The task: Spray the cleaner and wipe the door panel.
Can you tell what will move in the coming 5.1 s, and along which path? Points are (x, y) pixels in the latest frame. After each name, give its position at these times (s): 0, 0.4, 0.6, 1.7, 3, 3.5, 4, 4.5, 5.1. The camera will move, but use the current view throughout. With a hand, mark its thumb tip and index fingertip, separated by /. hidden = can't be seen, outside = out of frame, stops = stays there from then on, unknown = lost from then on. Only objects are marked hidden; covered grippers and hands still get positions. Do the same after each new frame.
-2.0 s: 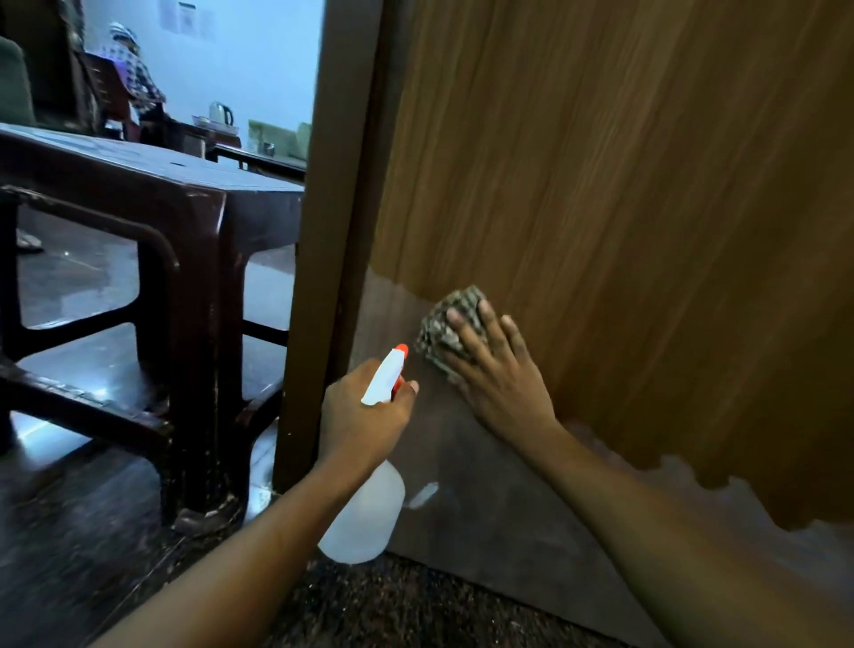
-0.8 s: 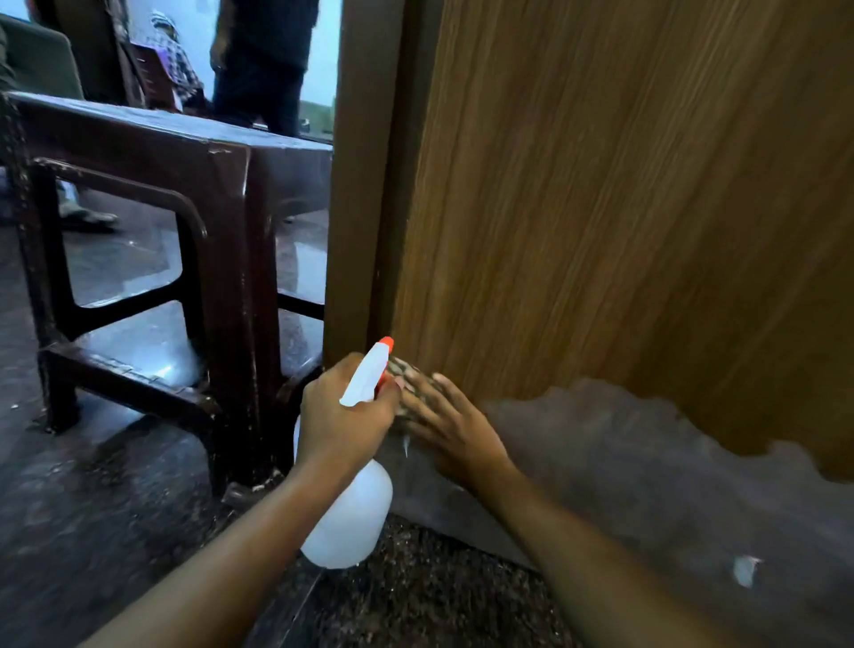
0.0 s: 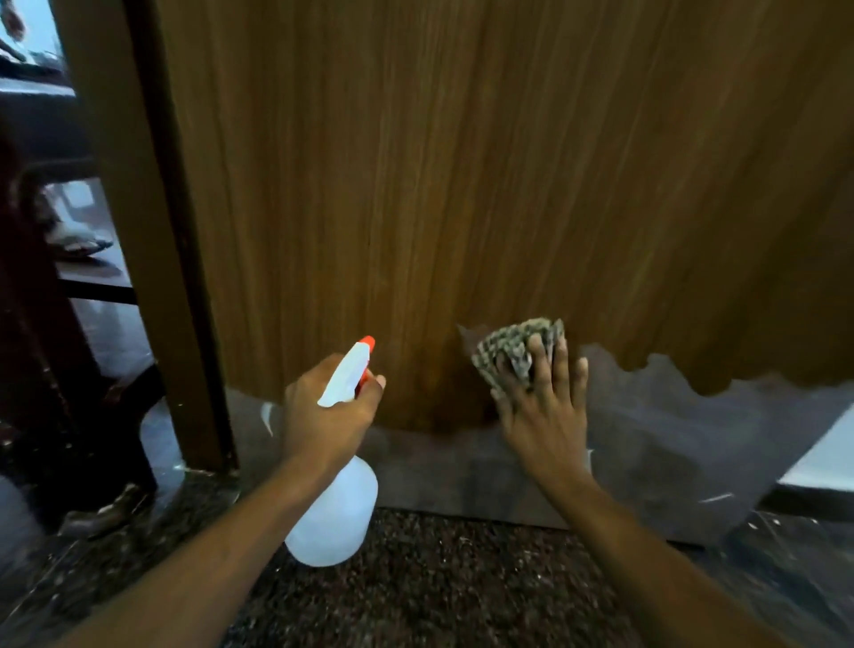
white spray bottle with red nozzle: (338, 477) (407, 477) (459, 495) (606, 524) (657, 610) outside outside outside outside
striped cleaning cloth: (516, 350) (496, 407) (682, 357) (816, 403) (763, 474) (705, 480) (654, 486) (542, 470) (478, 501)
left hand: (380, 372)/(373, 355) (448, 382)/(447, 368) (497, 399)/(501, 387) (641, 443)/(642, 416) (685, 520)/(669, 510) (660, 555)/(642, 535) (651, 568)/(632, 548) (578, 548)/(564, 558) (466, 537)/(461, 553)
right hand: (501, 385)/(501, 349) (516, 445)/(494, 413) (623, 367)/(676, 346) (770, 382)/(827, 394) (726, 466)/(768, 472) unknown

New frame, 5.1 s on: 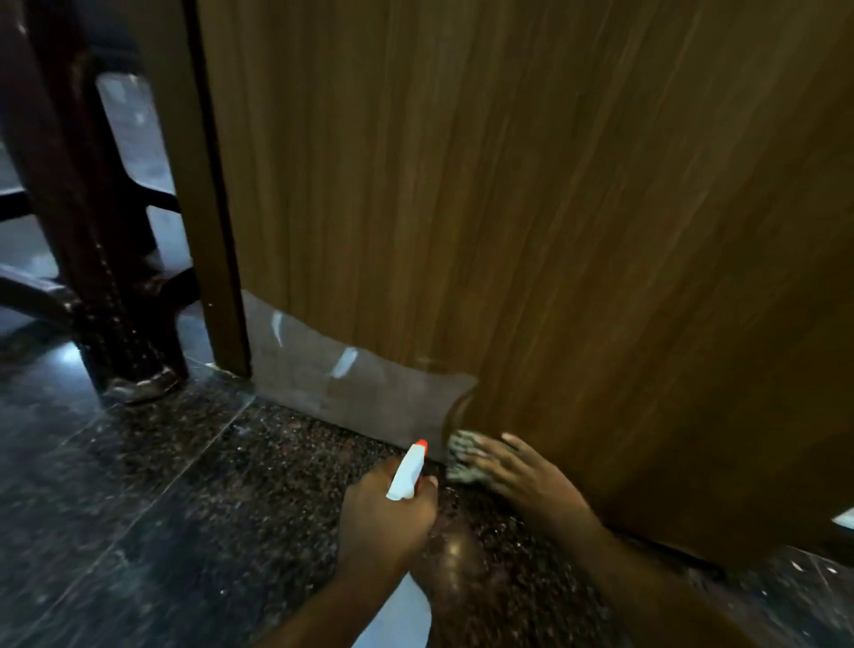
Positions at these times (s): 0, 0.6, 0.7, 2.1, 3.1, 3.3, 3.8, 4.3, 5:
white spray bottle with red nozzle: (399, 595) (325, 541) (301, 533) (192, 495) (347, 540) (415, 550) (530, 509) outside hidden
striped cleaning cloth: (470, 457) (420, 449) (460, 460) (237, 300) (584, 515) (682, 559) (803, 566) outside hidden
left hand: (428, 473)/(420, 487) (358, 425)/(353, 417) (337, 419)/(331, 422) (217, 396)/(204, 411) (398, 431)/(395, 413) (465, 450)/(456, 431) (578, 427)/(574, 431) outside unknown
right hand: (521, 494)/(489, 462) (474, 490)/(443, 454) (515, 496)/(482, 462) (261, 339)/(232, 306) (613, 555)/(583, 511) (731, 619)/(702, 573) (806, 561)/(806, 575) outside unknown

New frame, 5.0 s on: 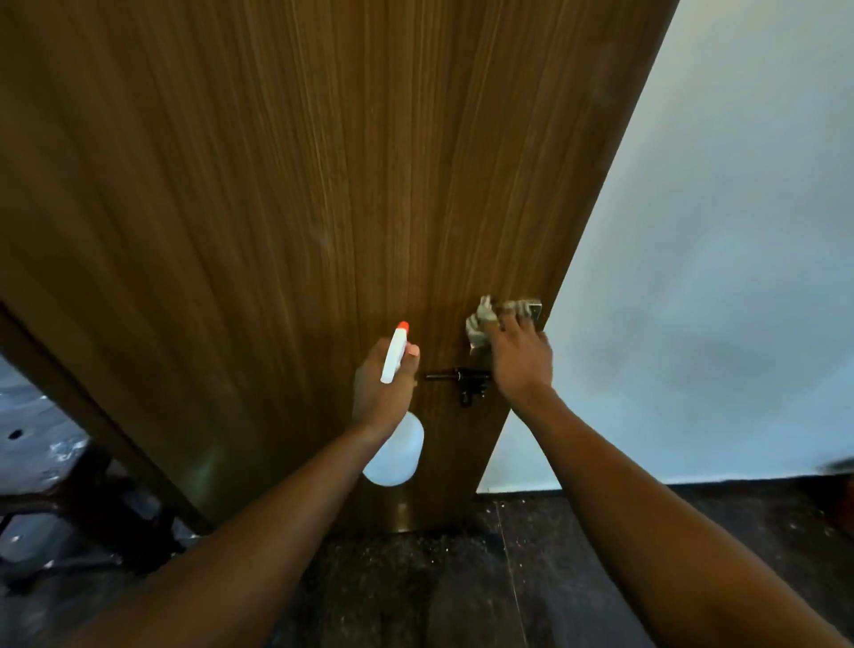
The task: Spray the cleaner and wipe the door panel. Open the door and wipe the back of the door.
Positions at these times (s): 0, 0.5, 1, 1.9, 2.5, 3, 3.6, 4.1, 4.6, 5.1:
white spray bottle with red nozzle: (396, 430) (427, 499) (486, 591) outside hidden hidden hidden hidden hidden hidden
striped cleaning cloth: (491, 322) (481, 351) (487, 430) (518, 593) outside outside hidden hidden hidden hidden
brown wooden door: (347, 187) (315, 191) (402, 247) (418, 596) outside outside hidden hidden hidden hidden
left hand: (417, 349)/(415, 350) (442, 393)/(434, 387) (475, 456)/(473, 458) outside unknown
right hand: (492, 348)/(490, 314) (491, 353)/(488, 343) (499, 439)/(482, 411) (543, 593)/(496, 572) outside outside unknown

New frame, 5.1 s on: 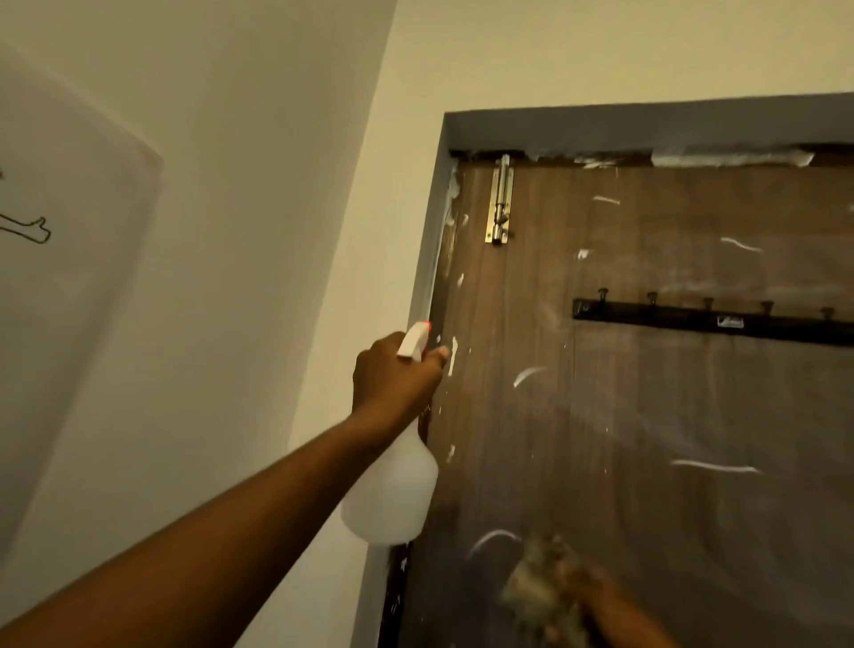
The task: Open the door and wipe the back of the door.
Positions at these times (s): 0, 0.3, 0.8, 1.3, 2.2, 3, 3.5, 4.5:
white spray bottle with red nozzle: (396, 461) (413, 371) (409, 346) (413, 331) (451, 350) (527, 329) (533, 327) (705, 334)
striped cleaning cloth: (540, 588) (709, 369) (463, 234) (464, 173) (521, 170) (577, 171) (624, 162) (799, 168)
left hand: (444, 343)/(424, 336) (461, 273)/(431, 265) (440, 243)/(432, 253) (439, 236)/(432, 241) (483, 257)/(472, 257) (572, 242)/(547, 237) (583, 236)/(566, 238) (789, 243)/(750, 237)
right hand: (539, 576)/(536, 570) (705, 331)/(703, 344) (453, 267)/(451, 226) (457, 191)/(471, 155) (520, 183)/(521, 153) (573, 186)/(575, 155) (615, 172)/(618, 147) (792, 179)/(803, 149)

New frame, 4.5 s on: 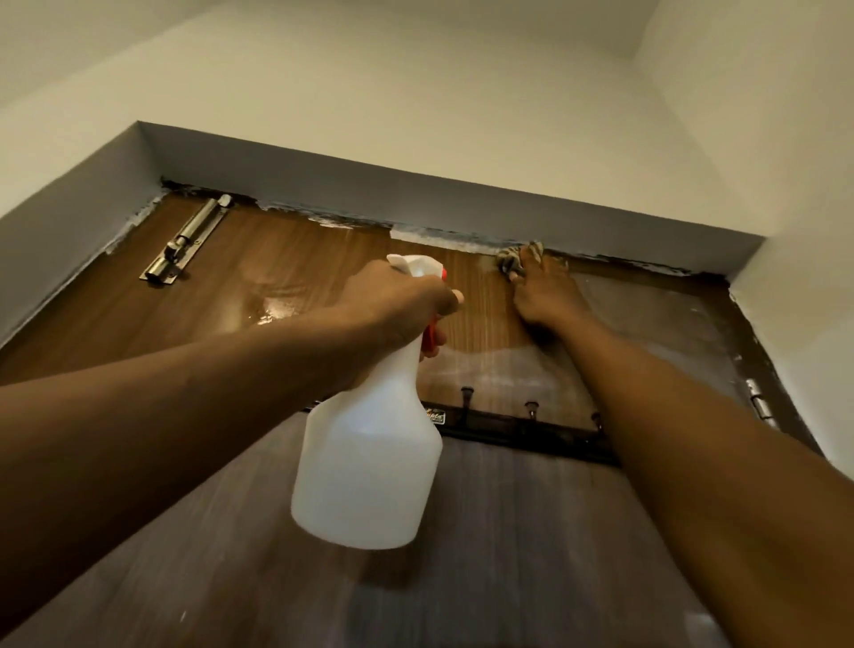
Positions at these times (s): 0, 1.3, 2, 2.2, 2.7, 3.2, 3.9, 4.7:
white spray bottle with red nozzle: (376, 425) (514, 456) (557, 552) (514, 567) (449, 620) (394, 643) (136, 612) outside
striped cleaning cloth: (522, 261) (596, 282) (688, 373) (683, 334) (630, 371) (588, 389) (404, 341) (264, 327)
left hand: (459, 294)/(432, 292) (604, 323)/(562, 313) (631, 378)/(587, 373) (598, 384)/(551, 371) (542, 439)/(494, 400) (485, 430)/(458, 435) (284, 419)/(252, 400) (191, 380)/(177, 368)
right hand: (514, 269)/(525, 245) (597, 299)/(595, 270) (694, 396)/(685, 356) (670, 347)/(676, 317) (645, 393)/(617, 351) (618, 412)/(576, 384) (427, 359)/(406, 348) (287, 340)/(259, 328)

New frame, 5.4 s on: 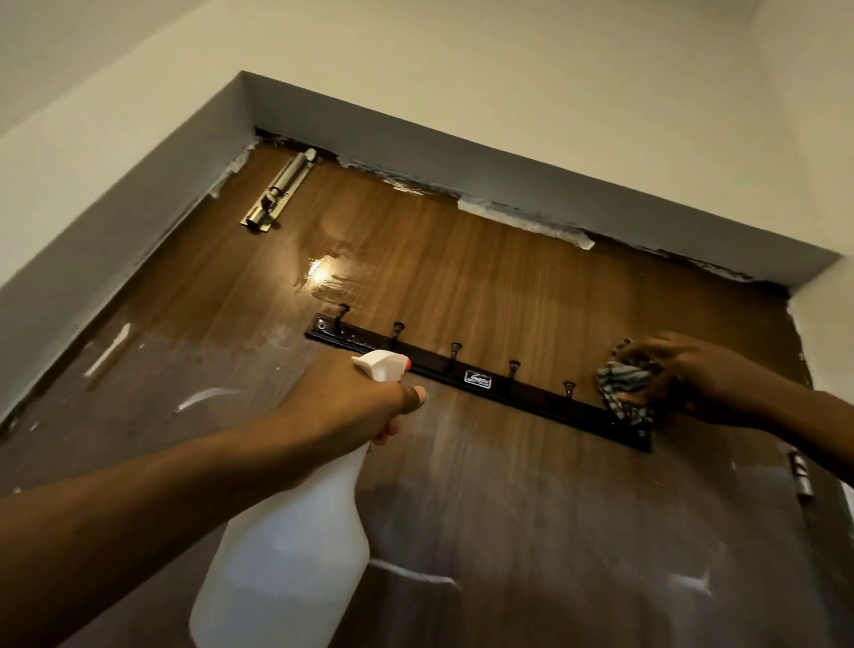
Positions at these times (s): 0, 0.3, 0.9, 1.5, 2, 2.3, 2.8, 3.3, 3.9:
white spray bottle with red nozzle: (296, 525) (291, 522) (172, 488) outside outside outside outside outside (29, 593)
striped cleaning cloth: (627, 383) (591, 372) (405, 312) (243, 241) (146, 251) (265, 306) (130, 452) (160, 384) (330, 414)
left hand: (420, 382)/(399, 375) (417, 380)/(394, 376) (307, 345)/(291, 336) (143, 294)/(135, 280) (31, 273)/(33, 274) (14, 291)/(19, 292) (36, 404)/(17, 374) (70, 393)/(78, 369) (221, 420)/(227, 398)
right hand: (664, 424)/(632, 411) (622, 404)/(591, 392) (417, 330)/(403, 325) (231, 263)/(247, 218) (128, 275)/(163, 231) (242, 333)/(272, 292) (66, 507)/(111, 441) (74, 440)/(133, 380) (309, 449)/(333, 400)

